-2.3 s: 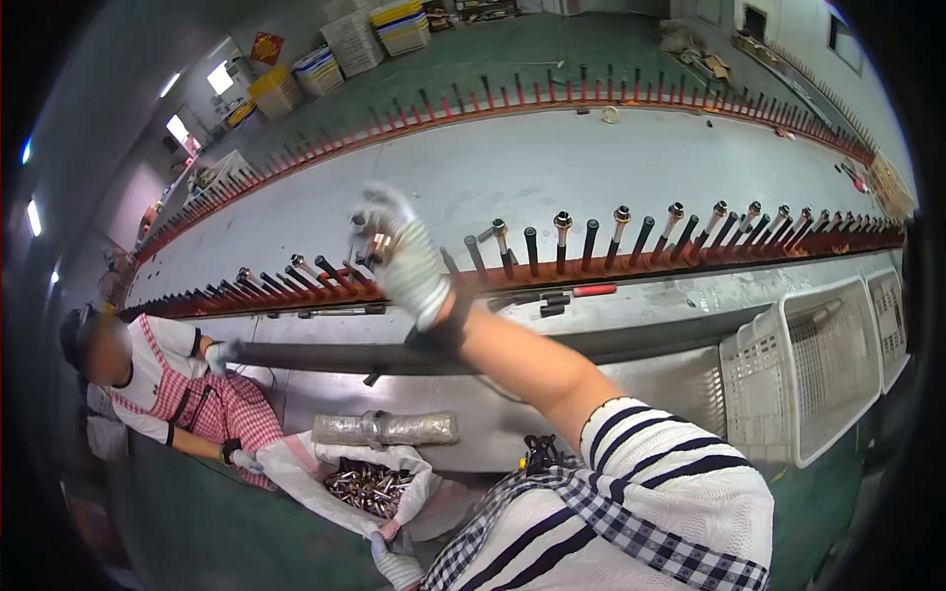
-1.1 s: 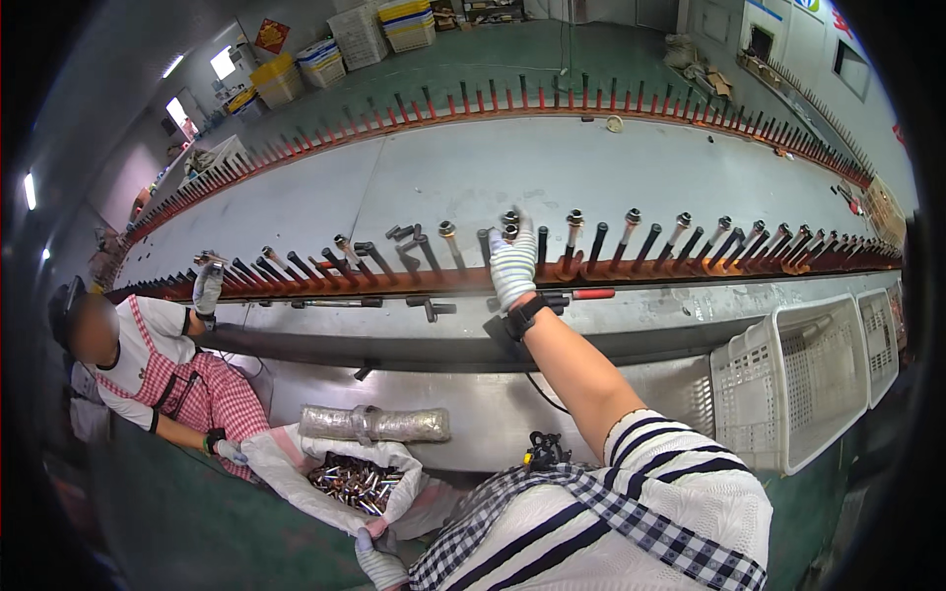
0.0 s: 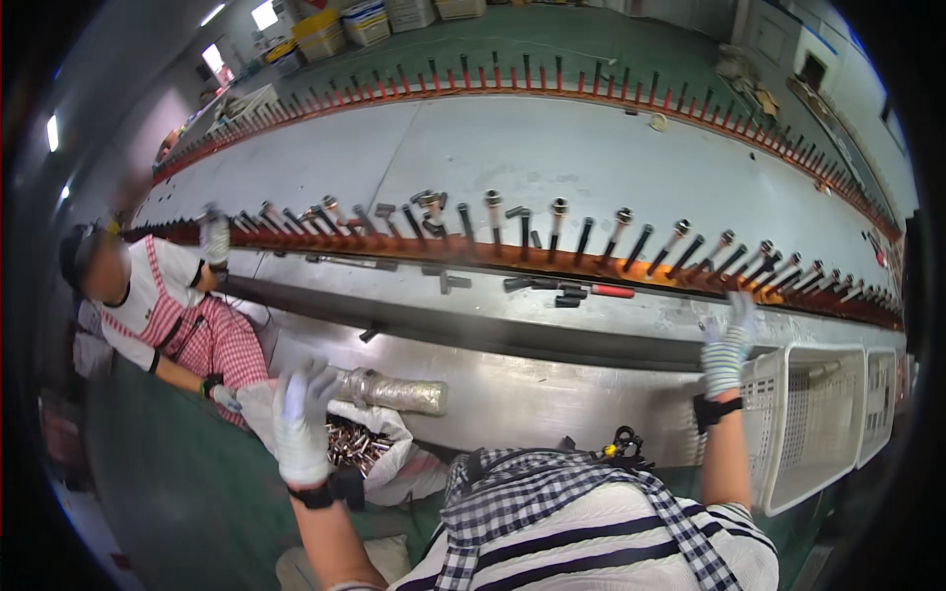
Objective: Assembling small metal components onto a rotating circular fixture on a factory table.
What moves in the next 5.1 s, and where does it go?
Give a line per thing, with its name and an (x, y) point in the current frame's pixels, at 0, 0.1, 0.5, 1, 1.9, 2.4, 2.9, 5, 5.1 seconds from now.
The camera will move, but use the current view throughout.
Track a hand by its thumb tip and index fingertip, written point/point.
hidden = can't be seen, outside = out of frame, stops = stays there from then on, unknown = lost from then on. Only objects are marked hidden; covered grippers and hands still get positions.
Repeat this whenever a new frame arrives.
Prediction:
bunch of shiny metal fittings: hidden hidden (400, 185) (456, 211) (401, 187) (479, 201) (530, 210) (701, 270) (694, 256)
left hand: (290, 378)/(303, 355) (346, 289)/(360, 269) (425, 178)/(423, 182) (481, 208)/(475, 205) (432, 181)/(407, 172) (510, 211)/(496, 182) (567, 226)/(559, 209) (703, 311)/(713, 294) (701, 292)/(707, 283)
right hand: (711, 321)/(737, 290) (760, 350)/(785, 317) (768, 364)/(794, 334) (772, 356)/(795, 331) (768, 349)/(790, 327) (769, 346)/(790, 327) stops

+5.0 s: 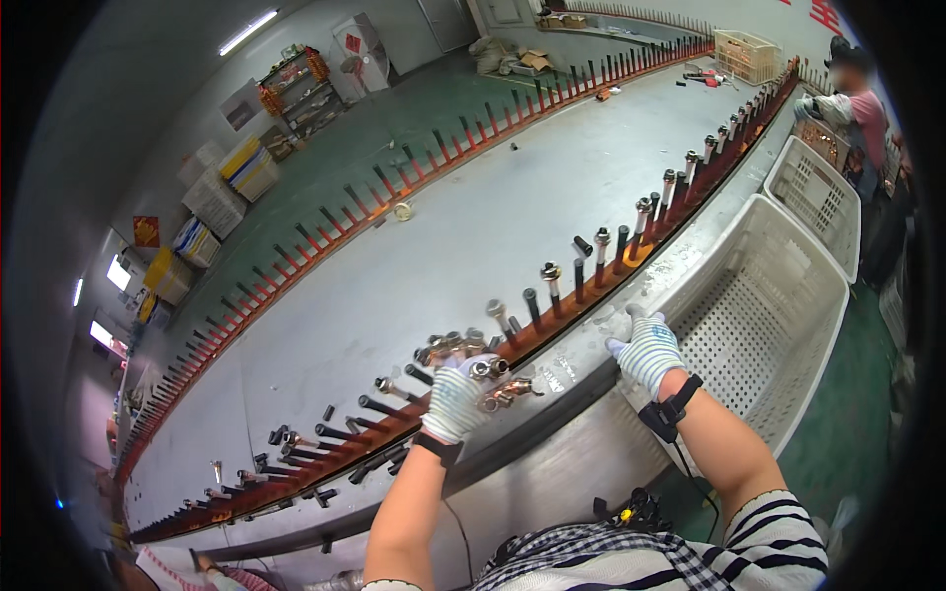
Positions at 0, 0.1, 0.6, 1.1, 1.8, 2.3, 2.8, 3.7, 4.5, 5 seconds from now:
bunch of shiny metal fittings: (473, 366) (446, 370) (493, 372) (413, 403) outside hidden hidden hidden hidden hidden
bunch of shiny metal fittings: hidden hidden hidden hidden hidden (310, 425) (333, 422) (386, 393) (638, 299) (604, 325)
left hand: (507, 398)/(504, 375) (482, 391)/(481, 379) (524, 386)/(521, 365) (440, 400)/(440, 390) outside/(321, 586) outside outside outside (391, 423)/(384, 404) (368, 402)/(359, 383)
right hand: (617, 344)/(636, 307) (616, 345)/(636, 308) (616, 347)/(636, 309) (622, 340)/(642, 305) (359, 456)/(348, 417) (300, 431)/(301, 419) (317, 428)/(316, 413) (367, 412)/(367, 399) (617, 325)/(620, 306) (589, 355)/(589, 326)

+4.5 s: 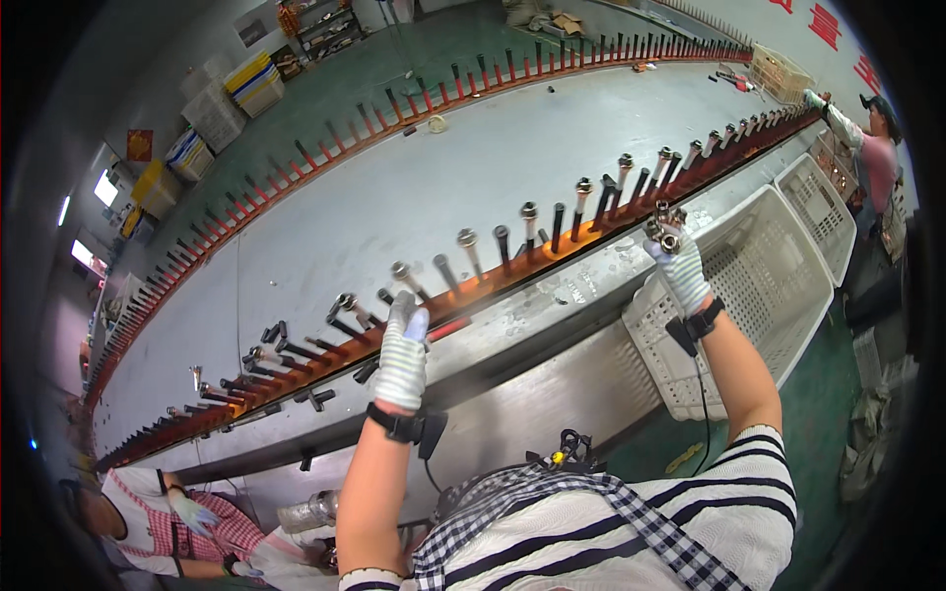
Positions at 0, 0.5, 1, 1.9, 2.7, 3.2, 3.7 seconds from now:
bunch of shiny metal fittings: (665, 226) (633, 243) (617, 251) stops
bunch of shiny metal fittings: hidden (381, 288) (342, 283) (359, 293) (463, 266) (480, 263) (435, 255)
left hand: (421, 311)/(409, 294) (408, 279)/(395, 262) (372, 258)/(360, 252) (388, 281)/(368, 265) (492, 270)/(488, 260) (515, 281)/(509, 252) (485, 261)/(463, 232)
right hand: (645, 244)/(647, 230) (618, 266)/(618, 243) (609, 274)/(606, 251) (612, 278)/(610, 255) stops

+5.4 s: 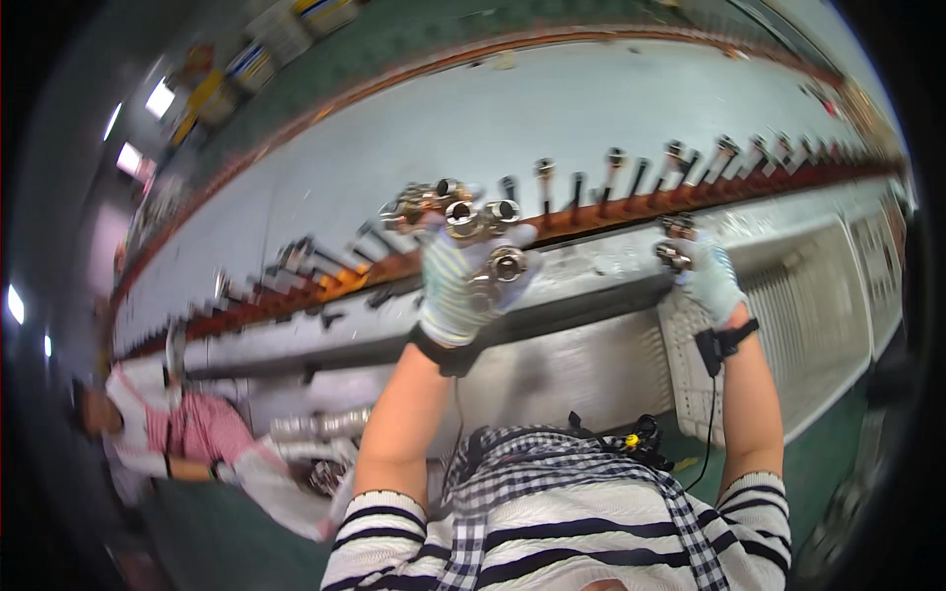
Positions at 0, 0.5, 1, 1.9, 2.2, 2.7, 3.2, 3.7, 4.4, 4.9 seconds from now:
white woven sack of metal fittings: (307, 482) (307, 482) (293, 483) (280, 474) (258, 465) stops
bunch of shiny metal fittings: (676, 244) (679, 232) (357, 363) hidden hidden hidden hidden hidden hidden hidden
bunch of shiny metal fittings: (461, 225) (274, 433) hidden hidden hidden hidden hidden hidden hidden hidden
bunch of shiny metal fittings: hidden hidden hidden hidden hidden (235, 252) (266, 273) (277, 272) (271, 260) (290, 255)
left hand: (531, 258)/(521, 238) (288, 424)/(288, 417) (306, 496)/(298, 490) (297, 475)/(293, 465) (260, 343)/(263, 321) (243, 247)/(247, 244) (274, 268)/(270, 261) (291, 260)/(284, 253) (297, 256)/(280, 238) (314, 251)/(304, 243)
right hand: (678, 271)/(669, 245) (666, 243)/(668, 227) (362, 388)/(353, 367) (566, 312)/(578, 283) (728, 316)/(745, 308) (714, 302)/(726, 299) (706, 259)/(726, 264) stops

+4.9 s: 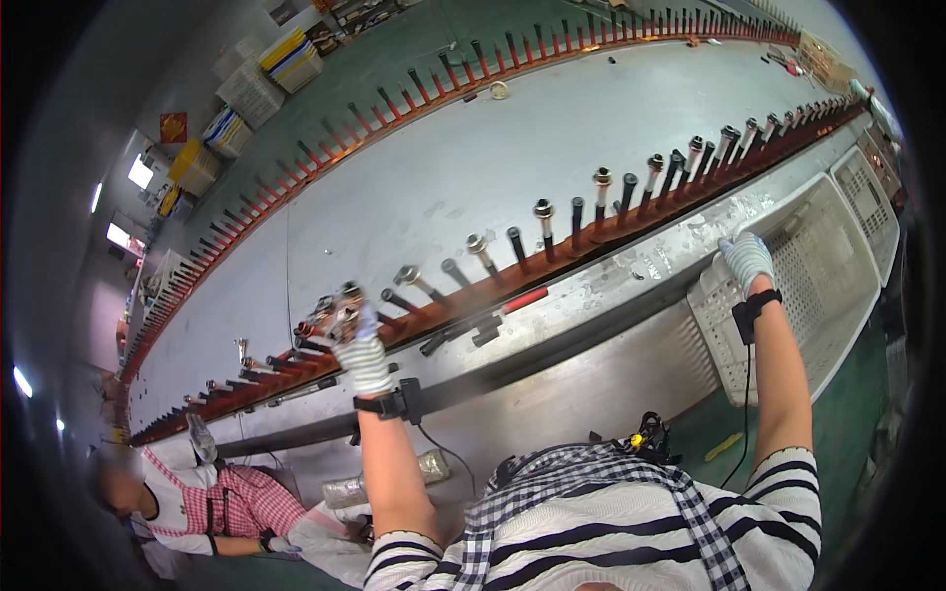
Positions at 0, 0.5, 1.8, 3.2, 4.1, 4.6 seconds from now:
white woven sack of metal fittings: (337, 538) (337, 538) (337, 538) (337, 538) (335, 574) (351, 564)
bunch of shiny metal fittings: (334, 315) (419, 292) (471, 287) (355, 532) hidden hidden
left hand: (360, 307)/(346, 300) (455, 306)/(450, 295) (503, 299)/(514, 277) (358, 520)/(369, 514) (419, 578)/(418, 579) (396, 569)/(386, 557)
right hand: (724, 242)/(740, 246) (726, 242)/(741, 250) (722, 241)/(736, 254) (486, 240)/(481, 226) (384, 538)/(368, 517) (646, 303)/(655, 267)

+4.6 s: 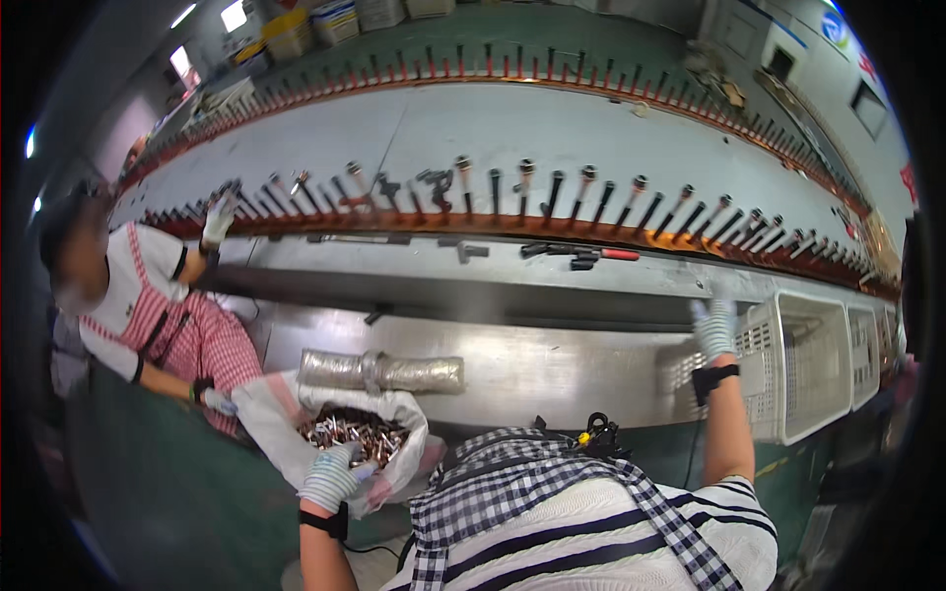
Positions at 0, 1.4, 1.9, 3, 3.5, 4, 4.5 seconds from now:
white woven sack of metal fittings: (343, 436) (421, 379) stops
bunch of shiny metal fittings: hidden (505, 184) (570, 196) (584, 171) (618, 189) (636, 258) (612, 213)
left hand: (372, 465)/(360, 449) (526, 177)/(517, 168) (589, 200)/(583, 191) (591, 185)/(590, 163) (630, 192)/(634, 168) (644, 271)/(659, 256) (624, 236)/(641, 226)
right hand: (696, 307)/(713, 284) (759, 308)/(767, 313) (758, 308)/(766, 313) (735, 286)/(734, 285) (750, 291)/(750, 288) (763, 302)/(769, 312) (758, 301)/(763, 312)

